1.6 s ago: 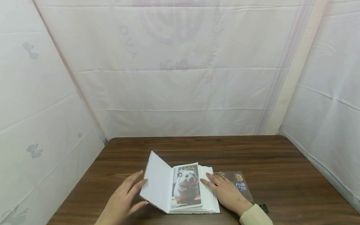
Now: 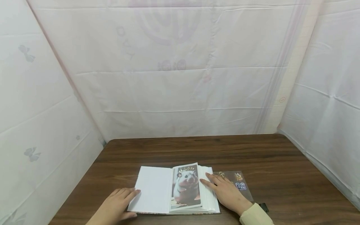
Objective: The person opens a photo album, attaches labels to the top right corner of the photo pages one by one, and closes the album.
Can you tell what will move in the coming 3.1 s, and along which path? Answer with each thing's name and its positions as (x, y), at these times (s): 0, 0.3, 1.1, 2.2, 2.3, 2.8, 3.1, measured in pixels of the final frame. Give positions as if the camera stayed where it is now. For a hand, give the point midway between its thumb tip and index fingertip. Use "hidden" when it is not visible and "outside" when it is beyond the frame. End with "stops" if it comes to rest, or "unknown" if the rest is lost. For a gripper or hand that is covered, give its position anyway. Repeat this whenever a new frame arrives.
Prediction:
left hand: (134, 205) (134, 205) (133, 208) (139, 206) (142, 205) (161, 196) (168, 194)

